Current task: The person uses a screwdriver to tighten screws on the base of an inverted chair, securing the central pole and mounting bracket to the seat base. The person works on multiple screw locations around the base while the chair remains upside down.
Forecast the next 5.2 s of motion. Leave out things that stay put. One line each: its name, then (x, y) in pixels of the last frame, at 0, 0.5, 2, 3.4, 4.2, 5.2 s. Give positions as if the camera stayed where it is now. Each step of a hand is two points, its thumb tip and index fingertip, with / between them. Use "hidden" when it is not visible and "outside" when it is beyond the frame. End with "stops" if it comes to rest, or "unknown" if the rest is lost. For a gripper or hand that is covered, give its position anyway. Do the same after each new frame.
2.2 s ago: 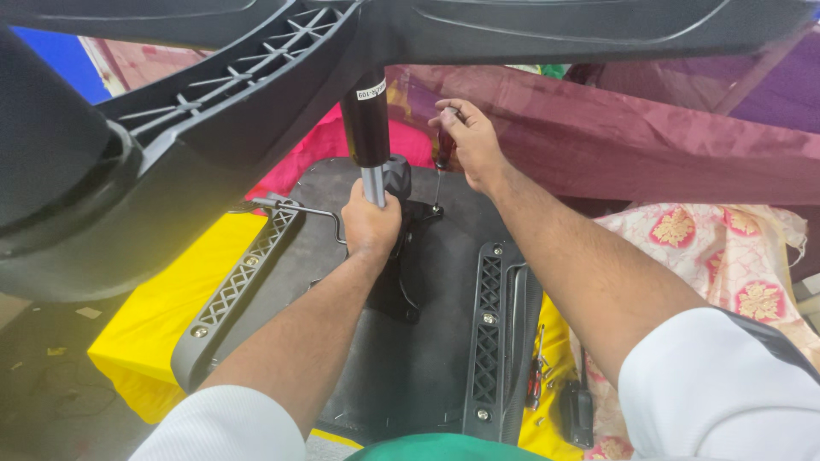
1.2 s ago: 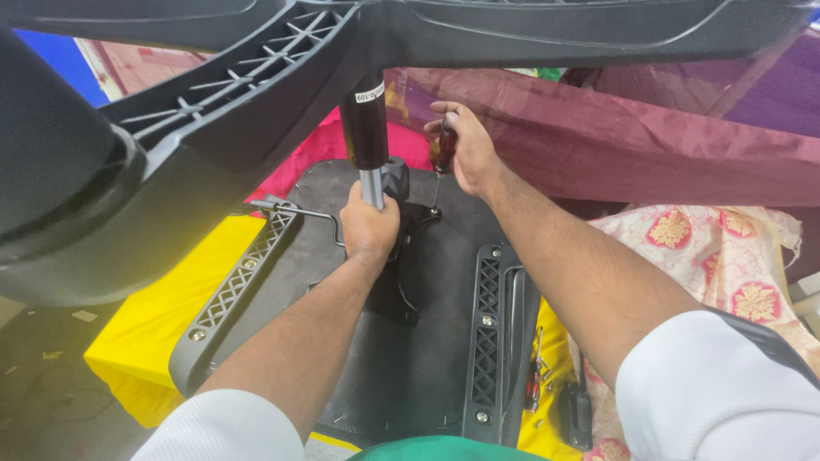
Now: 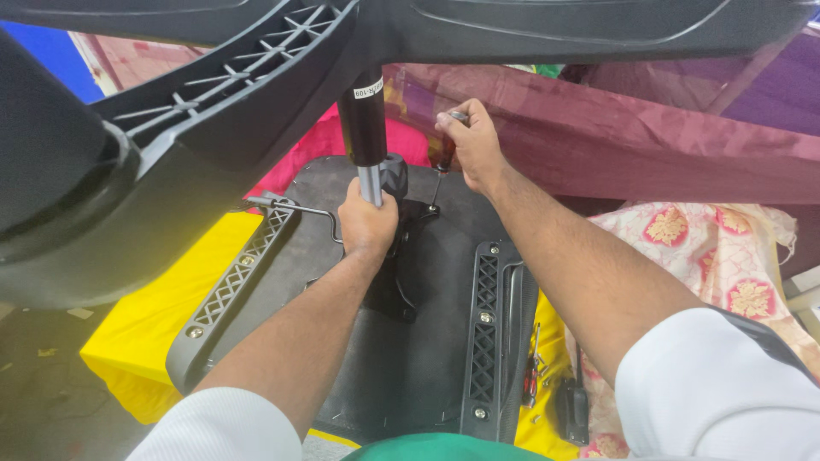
red and black screwdriver: (443, 158) (439, 154) (441, 163) (452, 190) (387, 263) (310, 260)
black office chair with wheeled base: (375, 236) (374, 236) (377, 232) (371, 232) (355, 244) (353, 241)
left hand: (382, 191)/(375, 189) (381, 192)/(374, 188) (384, 192)/(376, 188) (377, 191)/(369, 185) (389, 230)/(371, 197) (330, 277)/(319, 205)
right hand: (443, 113)/(448, 114) (439, 117)/(433, 114) (441, 145)/(447, 133) (454, 136)/(469, 135) (348, 167)/(382, 158) (325, 193)/(341, 165)

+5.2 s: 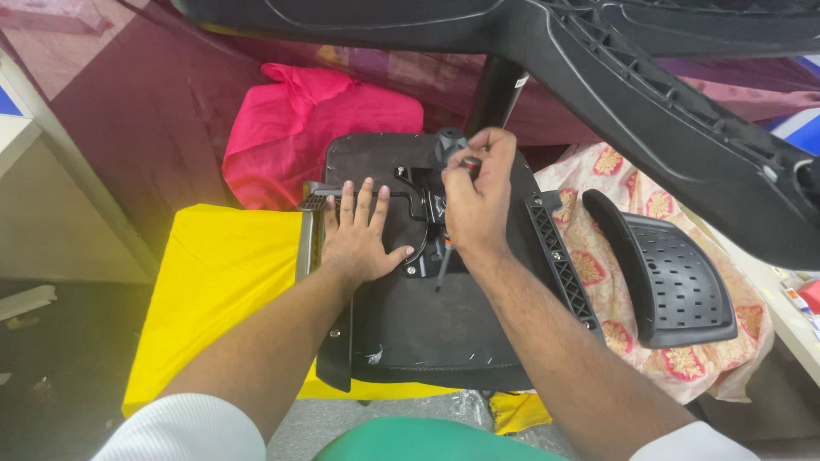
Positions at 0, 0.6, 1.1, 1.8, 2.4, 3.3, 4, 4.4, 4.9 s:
red and black screwdriver: (452, 230) (406, 135) (416, 125) (417, 131) (415, 131) (413, 137) (405, 130) (408, 161) (403, 185)
right hand: (457, 171)/(473, 146) (418, 121)/(411, 90) (427, 98)/(434, 87) (426, 109)/(433, 96) (413, 101)/(435, 98) (412, 104)/(435, 99) (390, 116)/(410, 108) (415, 173)/(430, 163) (405, 221)/(414, 195)

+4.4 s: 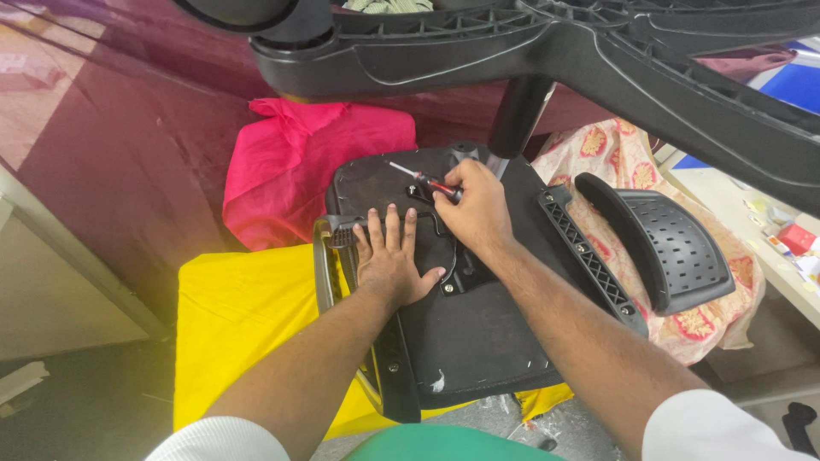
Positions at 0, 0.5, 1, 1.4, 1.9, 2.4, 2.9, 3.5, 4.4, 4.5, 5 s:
red and black screwdriver: (429, 182) (421, 203) (450, 226) (449, 245) (488, 243) (486, 244) (436, 161) (423, 147) (407, 151) (405, 150) (412, 146)
left hand: (442, 272)/(408, 209) (440, 276)/(411, 212) (444, 274)/(410, 210) (444, 272)/(410, 208) (441, 271)/(407, 209) (441, 269)/(405, 208) (445, 272)/(411, 211) (443, 269)/(410, 209) (372, 210)/(350, 221) (372, 217)/(349, 220) (369, 205)/(347, 213)
right hand: (437, 192)/(452, 181) (428, 239)/(434, 212) (457, 252)/(464, 235) (447, 271)/(455, 247) (497, 275)/(499, 247) (518, 283)/(507, 244) (450, 134)/(456, 101) (427, 123)/(432, 118) (404, 127)/(408, 113) (400, 118)/(404, 108) (395, 116)/(415, 99)

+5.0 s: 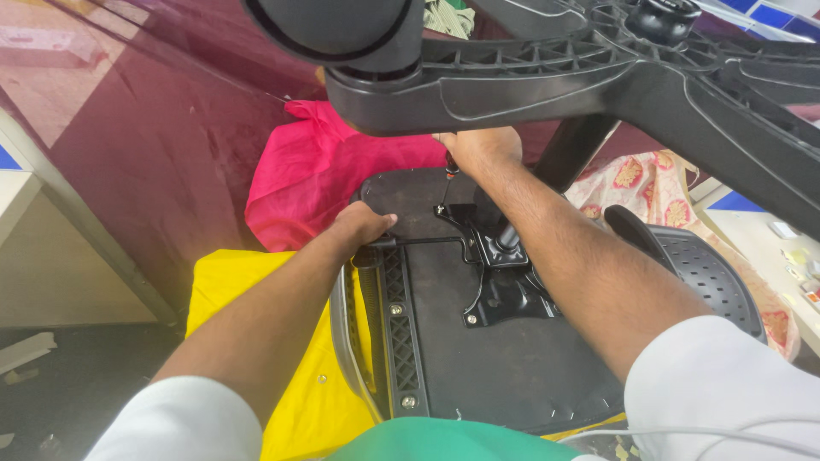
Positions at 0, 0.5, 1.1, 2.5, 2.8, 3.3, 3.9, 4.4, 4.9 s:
red and black screwdriver: (451, 166) (456, 174) (469, 232) (483, 261) (489, 265) (573, 303) (540, 318) (534, 318) (530, 321)
black office chair with wheeled base: (505, 245) (508, 242) (501, 244) (507, 247) (512, 246) (513, 242) (508, 238) (508, 240) (502, 267)
left hand: (398, 221)/(374, 224) (412, 261)/(397, 235) (392, 254)/(359, 228) (411, 311)/(389, 323) (412, 309)/(390, 322) (415, 301)/(402, 310) (410, 297)/(392, 304) (406, 297)/(388, 303) (490, 291)/(464, 265)
right hand: (437, 134)/(459, 117) (454, 155)/(469, 149) (476, 243)/(486, 225) (481, 279)/(488, 263) (488, 286)/(496, 267) (622, 257)/(619, 261) (516, 347)/(537, 306) (515, 336)/(540, 311) (522, 337)/(525, 316)

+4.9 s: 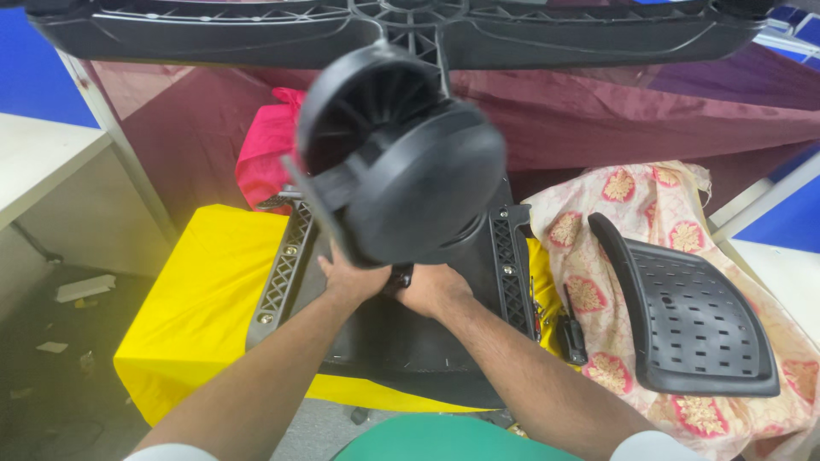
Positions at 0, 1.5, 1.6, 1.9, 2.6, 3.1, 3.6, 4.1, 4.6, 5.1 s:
red and black screwdriver: (402, 277) (443, 266) (444, 268) (445, 266) (447, 264) (468, 246) (467, 251) (444, 262) (439, 265) (436, 269)
black office chair with wheeled base: (400, 230) (374, 216) stops
left hand: (388, 253)/(373, 228) (390, 251)/(351, 218) (389, 251)/(351, 219) (389, 252)/(350, 220) (391, 252)/(350, 220) (389, 250)/(350, 219) (384, 246)/(344, 218) (379, 248)/(341, 222) stops
right hand: (384, 284)/(404, 274) (411, 312)/(396, 299) (411, 313)/(394, 300) (411, 314)/(398, 300) (412, 315)/(400, 304) (440, 282)/(432, 266) (469, 285)/(468, 270) (453, 298)/(446, 276) (450, 299)/(443, 277) (447, 305)/(441, 281)

